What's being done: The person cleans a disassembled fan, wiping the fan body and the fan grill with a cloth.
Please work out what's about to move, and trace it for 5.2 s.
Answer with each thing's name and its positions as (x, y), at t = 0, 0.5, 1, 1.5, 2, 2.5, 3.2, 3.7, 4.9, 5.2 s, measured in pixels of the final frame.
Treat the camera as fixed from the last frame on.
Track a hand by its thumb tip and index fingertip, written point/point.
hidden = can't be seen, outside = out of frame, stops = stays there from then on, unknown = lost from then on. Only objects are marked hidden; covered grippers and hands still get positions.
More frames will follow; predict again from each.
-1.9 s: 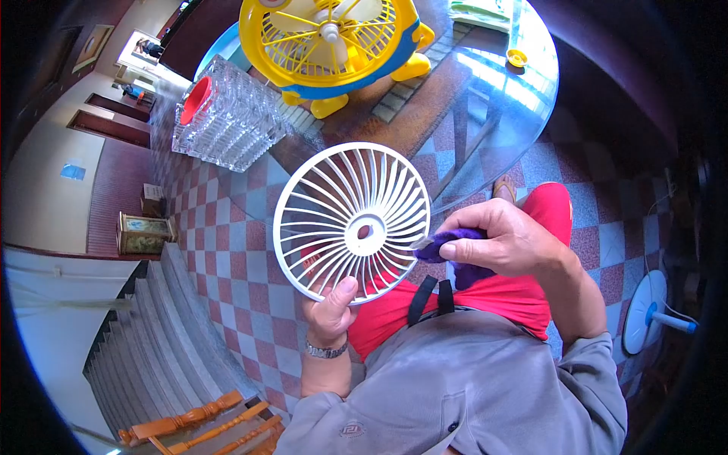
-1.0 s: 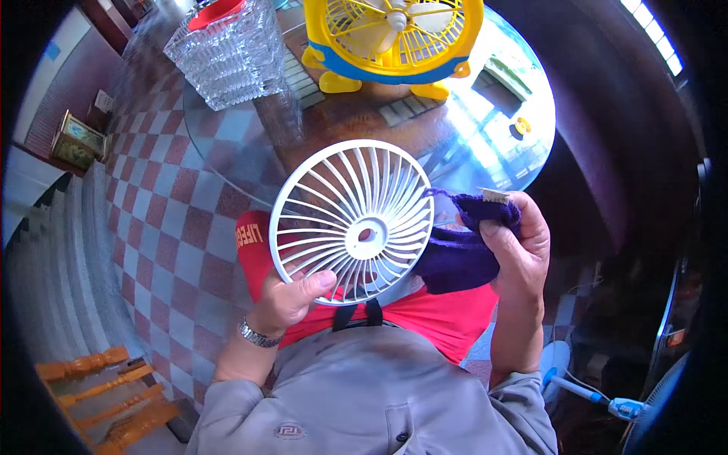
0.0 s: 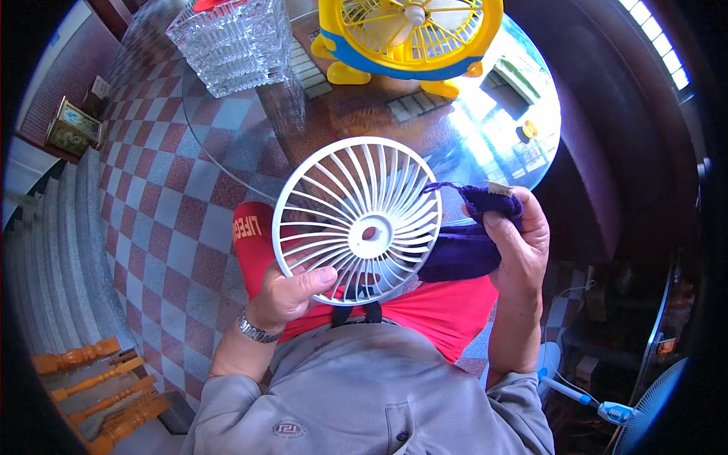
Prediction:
white round fan grill: (357, 222) (360, 224) (369, 233) (369, 232) (376, 232) (377, 230) (368, 228) (373, 236) (381, 232) (381, 232)
purple cloth: (469, 241) (456, 247) (441, 223) (438, 222) (429, 239) (440, 244) (424, 231) (436, 273) (460, 231) (454, 254)
left hand: (328, 280)/(344, 236) (332, 278)/(346, 238) (346, 287)/(361, 246) (345, 288)/(359, 246) (356, 288)/(368, 245) (357, 284)/(369, 246) (350, 287)/(359, 242) (351, 294)/(359, 247) (359, 292)/(366, 250) (358, 289)/(364, 243)
right hand: (489, 217)/(493, 194) (471, 225)/(468, 207) (452, 228)/(449, 211) (447, 232)/(447, 217) (435, 254)/(429, 236) (449, 228)/(447, 216) (425, 245)/(425, 231) (441, 227)/(446, 211) (453, 222)/(465, 218) (442, 245)/(448, 237)

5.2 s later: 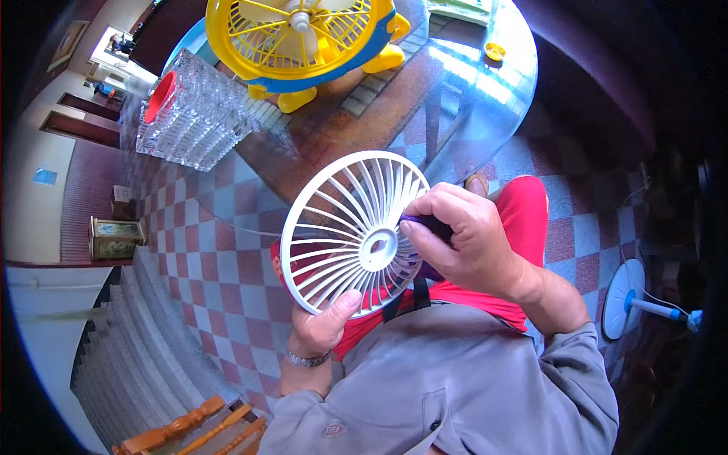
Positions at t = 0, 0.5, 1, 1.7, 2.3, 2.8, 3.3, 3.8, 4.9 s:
white round fan grill: (357, 234) (362, 247) (318, 226) (339, 232) (356, 235) (350, 233) (362, 242) (370, 241) (368, 235)
purple cloth: (430, 231) (426, 252) (452, 271) (448, 253) (444, 246) (442, 230) (436, 224) (443, 219) (427, 200)
left hand: (352, 294)/(346, 251) (366, 308)/(360, 257) (311, 293)/(298, 246) (324, 288)/(316, 245) (333, 285)/(340, 244) (333, 285)/(336, 245) (352, 295)/(356, 255) (361, 297)/(363, 258) (361, 292)/(360, 249)
right hand: (413, 228)/(416, 217) (415, 247)/(416, 236) (458, 256)/(450, 247) (468, 221)/(453, 202) (465, 217)/(442, 194) (454, 198)/(440, 180) (438, 202)/(434, 188) (435, 204)/(432, 192) (437, 215)/(428, 205)

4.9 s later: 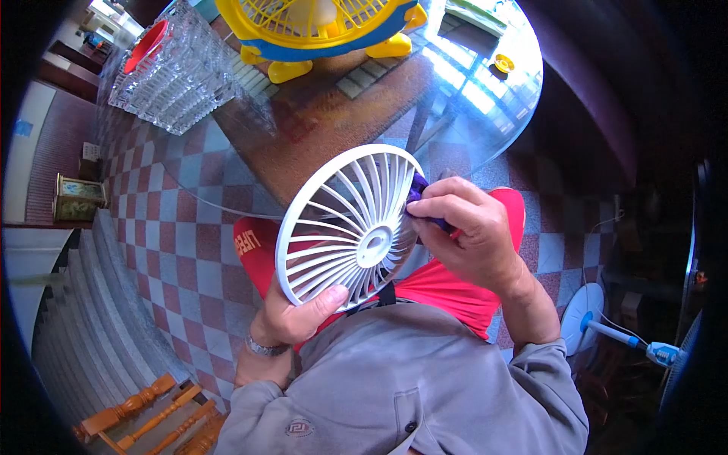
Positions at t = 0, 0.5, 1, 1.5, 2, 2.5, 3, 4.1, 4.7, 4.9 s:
white round fan grill: (351, 227) (346, 229) (345, 233) (351, 236) (343, 233) (345, 232) (348, 215) (359, 148) (349, 149) (350, 147)
purple cloth: (421, 199) (418, 214) (431, 188) (431, 228) (432, 235) (433, 215) (429, 186) (440, 181) (458, 164) (496, 147)
left hand: (338, 288)/(340, 241) (332, 292)/(332, 242) (331, 298)/(331, 246) (339, 298)/(339, 245) (332, 294)/(333, 248) (332, 293)/(332, 243) (330, 270)/(337, 225) (337, 189)/(351, 160) (330, 189)/(347, 158) (330, 189)/(346, 158)
right hand: (428, 215)/(423, 204) (423, 207)/(419, 197) (430, 195)/(433, 185) (419, 222)/(422, 212) (413, 224)/(416, 219) (423, 201)/(421, 192) (423, 172)/(423, 169) (432, 111)/(433, 104) (468, 107)/(460, 88) (511, 91)/(506, 76)

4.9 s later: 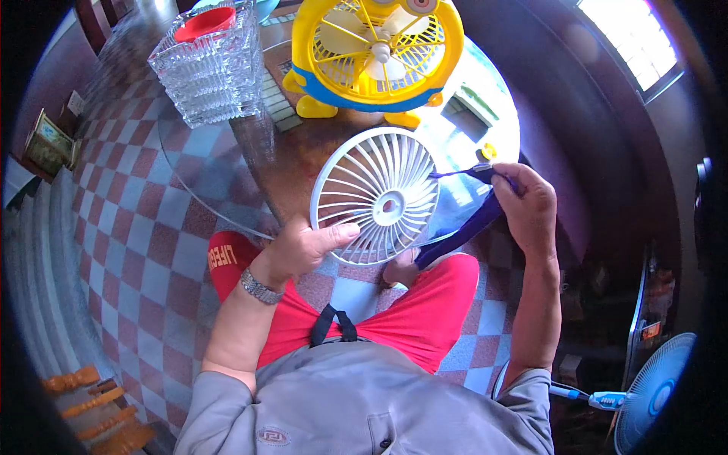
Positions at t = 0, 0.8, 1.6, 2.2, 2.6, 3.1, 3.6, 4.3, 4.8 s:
purple cloth: (478, 220) (479, 215) (474, 213) (451, 225) (436, 223) (426, 229) (433, 222) (429, 228) (431, 223)
right hand: (498, 181)/(497, 169) (509, 174)/(508, 159) (501, 173)/(502, 162) (460, 178)/(460, 167) (449, 176)/(448, 167) (429, 188)/(426, 180) (431, 174)/(434, 167) (432, 181)/(432, 174) (430, 189)/(430, 182)

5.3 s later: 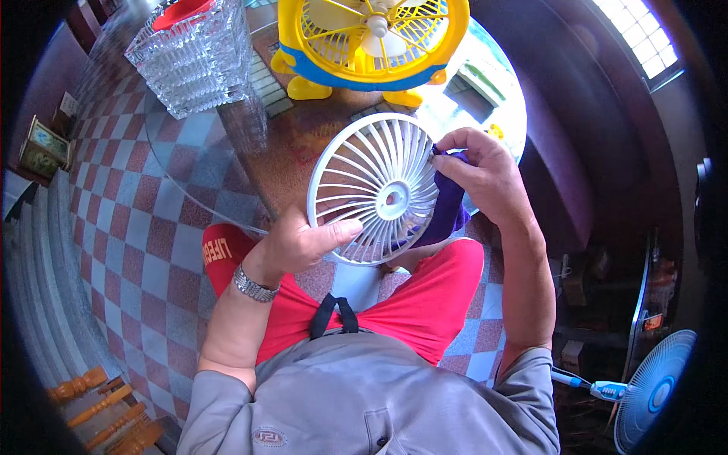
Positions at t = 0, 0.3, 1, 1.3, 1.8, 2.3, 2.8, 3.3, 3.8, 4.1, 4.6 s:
white round fan grill: (373, 189) (375, 192) (374, 191) (386, 199) (365, 189) stops
purple cloth: (447, 207) (450, 206) (441, 202) (453, 210) (437, 205) (431, 239) (426, 235) (424, 246) (437, 223) (440, 221) (432, 230)
left hand: (357, 227)/(371, 190) (358, 230)/(371, 194) (353, 227)/(366, 187) (366, 241)/(374, 206) (337, 224)/(346, 187) (345, 224)/(354, 185) (342, 222)/(353, 188) (339, 227)/(348, 185) (341, 224)/(351, 188) stops
right hand: (439, 167)/(441, 153) (437, 165)/(426, 130) (442, 139)/(427, 138) (409, 117)/(398, 113) (462, 161)/(466, 136) (439, 188)/(436, 174) (429, 198)/(422, 188) (433, 193)/(423, 185) (449, 176)/(438, 166) (457, 167)/(447, 161) (437, 204)/(420, 192)

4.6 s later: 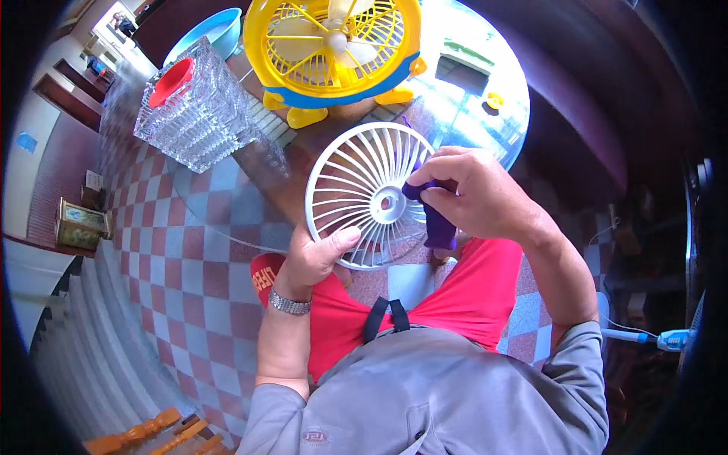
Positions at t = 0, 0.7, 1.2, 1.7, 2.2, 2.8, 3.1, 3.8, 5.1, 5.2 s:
white round fan grill: (371, 196) (373, 196) (356, 164) (353, 180) stops
purple cloth: (438, 216) (446, 208) (424, 211) (426, 214) (426, 201) (432, 201) (447, 207) (468, 213) (446, 215) (447, 216)
left hand: (354, 230)/(360, 198) (352, 231)/(358, 196) (340, 250)/(344, 180) (330, 225)/(327, 190) (337, 218)/(336, 186) stops
right hand: (436, 190)/(418, 183) (443, 169)/(430, 156) (423, 185)/(419, 173) (430, 189)/(426, 175) (437, 196)/(434, 186) (425, 212)/(418, 190) (463, 223)/(448, 204) (469, 180)/(461, 162) (412, 154)/(413, 145) (412, 154)/(413, 147)

